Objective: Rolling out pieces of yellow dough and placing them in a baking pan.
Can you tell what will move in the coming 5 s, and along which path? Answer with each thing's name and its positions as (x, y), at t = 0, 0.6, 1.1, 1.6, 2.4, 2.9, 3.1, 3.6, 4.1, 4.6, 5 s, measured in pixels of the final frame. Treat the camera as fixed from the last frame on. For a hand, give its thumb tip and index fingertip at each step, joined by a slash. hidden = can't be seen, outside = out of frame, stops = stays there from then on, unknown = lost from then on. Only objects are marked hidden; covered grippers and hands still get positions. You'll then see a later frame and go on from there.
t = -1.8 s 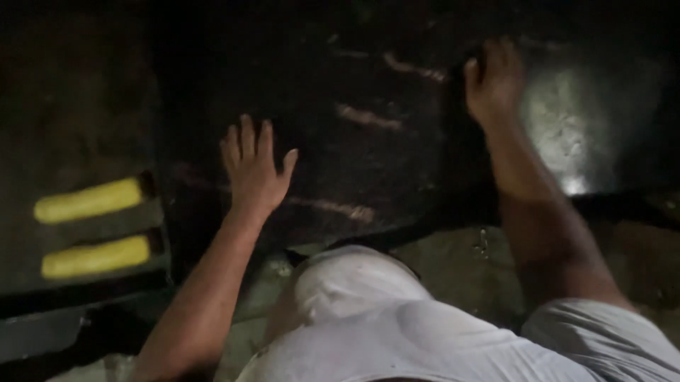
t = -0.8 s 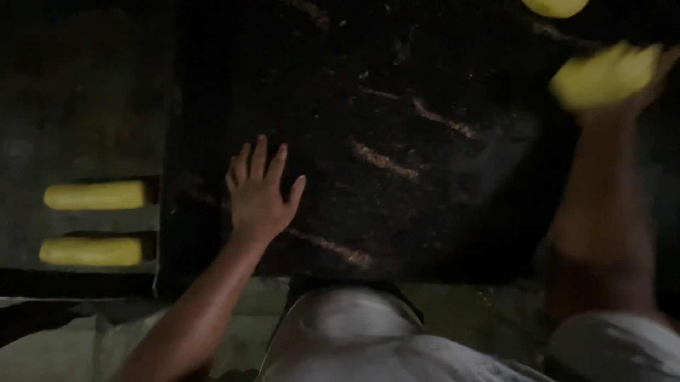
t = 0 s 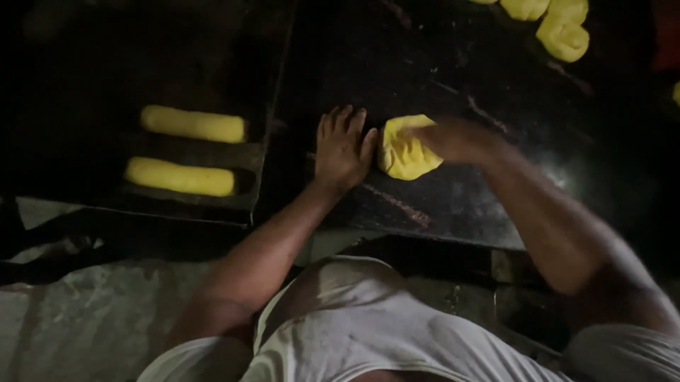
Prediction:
yellow dough piece: (410, 147) (429, 162) (425, 149) (420, 102) (435, 122) (454, 124) (423, 131) (408, 128) (410, 126) (399, 122) (455, 89)
left hand: (374, 132)/(359, 110) (464, 115)/(456, 60) (399, 197)/(402, 182) (407, 77)/(393, 53) (419, 140)/(405, 108) (442, 47)/(420, 14) (414, 85)/(396, 60) outside (433, 34)/outside (365, 126)/(356, 103) (393, 77)/(392, 64)
right hand: (407, 123)/(409, 109) (391, 113)/(406, 67) (423, 206)/(418, 191) (422, 74)/(420, 59) (433, 141)/(431, 117) (461, 43)/(474, 8) (412, 91)/(416, 54) (433, 34)/outside (429, 56)/(427, 51) (447, 107)/(452, 107) (510, 84)/(520, 72)

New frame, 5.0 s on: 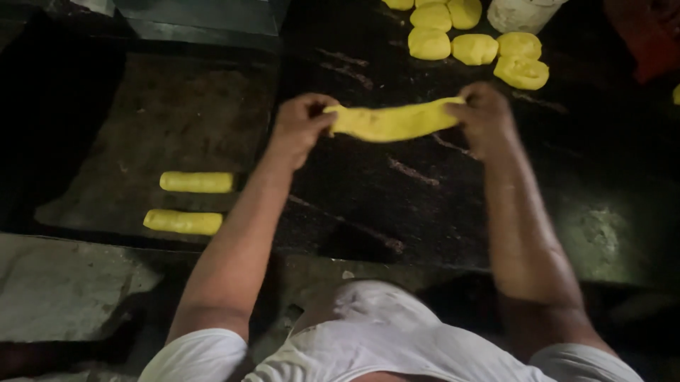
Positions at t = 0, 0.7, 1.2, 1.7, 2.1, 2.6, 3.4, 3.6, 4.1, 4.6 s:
yellow dough piece: (394, 123) (377, 166) (367, 172) (375, 170) (375, 159) (377, 167) (378, 179) (377, 177) (374, 159) (370, 129)
left hand: (337, 121)/(336, 112) (357, 154)/(359, 149) (354, 156)/(355, 119) (384, 213)/(376, 171) (388, 209)/(372, 162) (373, 114)/(359, 98) (382, 228)/(370, 198) (388, 173)/(377, 153) (387, 155)/(369, 136) (379, 105)/(364, 91)
right hand: (443, 111)/(453, 101) (377, 143)/(372, 131) (368, 145)/(369, 132) (380, 205)/(384, 185) (380, 194)/(381, 163) (377, 124)/(382, 124) (392, 216)/(389, 184) (394, 180)/(384, 156) (386, 154)/(377, 137) (374, 126)/(376, 93)

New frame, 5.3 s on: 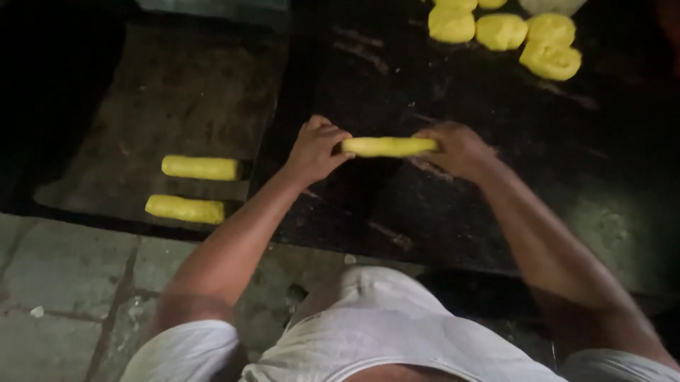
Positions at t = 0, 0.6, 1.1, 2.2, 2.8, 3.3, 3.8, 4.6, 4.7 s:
yellow dough piece: (389, 146) (391, 175) (382, 168) (373, 163) (209, 122) (218, 125) (208, 123) (218, 125) (217, 128)
left hand: (351, 157)/(348, 140) (392, 161)/(384, 140) (383, 181)/(373, 151) (342, 152)/(334, 143) (178, 117)/(180, 111) (186, 116)/(186, 109) (182, 125)/(190, 109) (191, 126)/(191, 114) (191, 125)/(191, 113)
right hand: (419, 159)/(414, 138) (396, 174)/(390, 154) (397, 187)/(389, 155) (404, 154)/(407, 141) (241, 118)/(238, 111) (301, 147)/(301, 141) (229, 141)/(221, 111) (239, 129)/(240, 115) (239, 134)/(238, 124)

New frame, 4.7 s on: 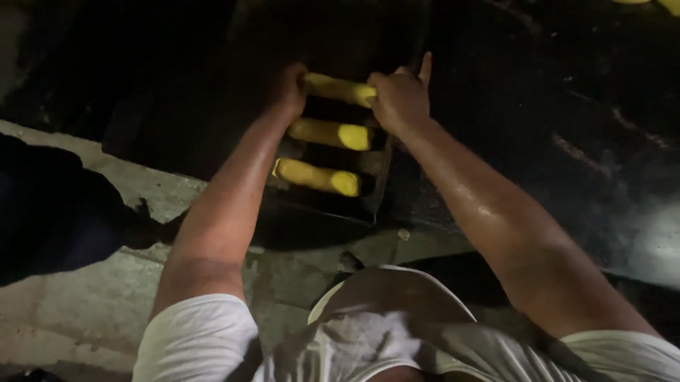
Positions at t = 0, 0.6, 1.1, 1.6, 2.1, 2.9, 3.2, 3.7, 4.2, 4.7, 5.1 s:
yellow dough piece: outside outside outside outside (660, 69) (594, 140) (566, 148) (564, 156) (542, 159) (528, 166) (552, 158)
left hand: (305, 84)/(306, 70) (364, 105)/(366, 90) (504, 135)/(486, 108) (503, 141)/(483, 109) (504, 145)/(484, 112) (512, 142)/(492, 112) (507, 145)/(491, 120) (504, 137)/(491, 114) (514, 123)/(500, 103) (550, 114)/(532, 93) (524, 220)/(533, 201)
right hand: (374, 101)/(372, 89) (531, 183)/(528, 170) (648, 133)/(677, 112) outside outside (592, 135)/(612, 112) (541, 164)/(554, 142) (607, 94)/(596, 88) (521, 109)/(508, 97) (547, 118)/(554, 95) (561, 222)/(557, 209)

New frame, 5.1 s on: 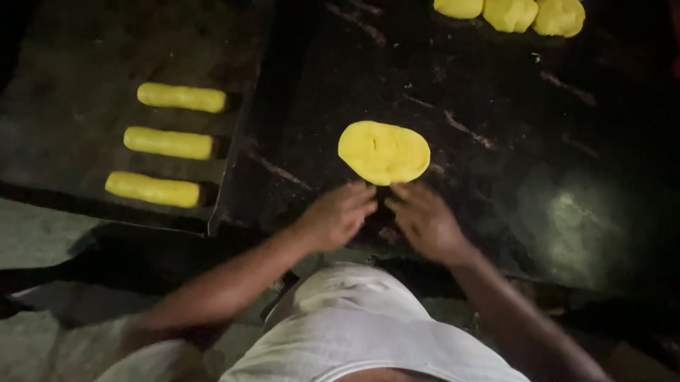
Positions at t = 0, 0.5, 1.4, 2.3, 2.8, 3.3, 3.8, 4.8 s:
yellow dough piece: (384, 153) (389, 106) (384, 124) (382, 139) (404, 102) (380, 137) (380, 148) (387, 135)
left hand: (364, 214)/(374, 195) (384, 89)/(374, 64) (389, 153)/(382, 125) (354, 90)/(347, 99) (335, 94)/(332, 89) (369, 141)/(371, 131) (371, 117)/(379, 79) (384, 183)/(380, 141)
right hand: (403, 214)/(399, 201) (403, 85)/(402, 72) (393, 161)/(390, 136) (423, 90)/(416, 96) (462, 109)/(472, 98) (381, 145)/(388, 125) (381, 112)/(385, 92) (387, 188)/(391, 144)

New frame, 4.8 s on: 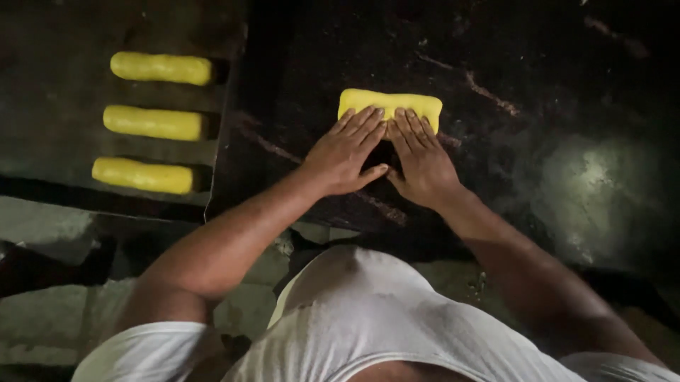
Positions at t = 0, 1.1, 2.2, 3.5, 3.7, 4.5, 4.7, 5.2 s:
yellow dough piece: (390, 108) (381, 128) (383, 121) (386, 171) (395, 176) (391, 139) (396, 151) (385, 131)
left hand: (387, 164)/(382, 115) (372, 174)/(363, 126) (405, 134)/(387, 90) (358, 188)/(353, 155) (390, 185)/(382, 151) (387, 145)/(379, 100) (348, 86)/(358, 17) (340, 128)/(331, 120)
right hand: (390, 168)/(394, 119) (387, 181)/(397, 139) (409, 141)/(400, 97) (418, 189)/(421, 153) (401, 196)/(409, 152) (417, 156)/(408, 123) (574, 72)/(488, 39) (452, 114)/(447, 115)

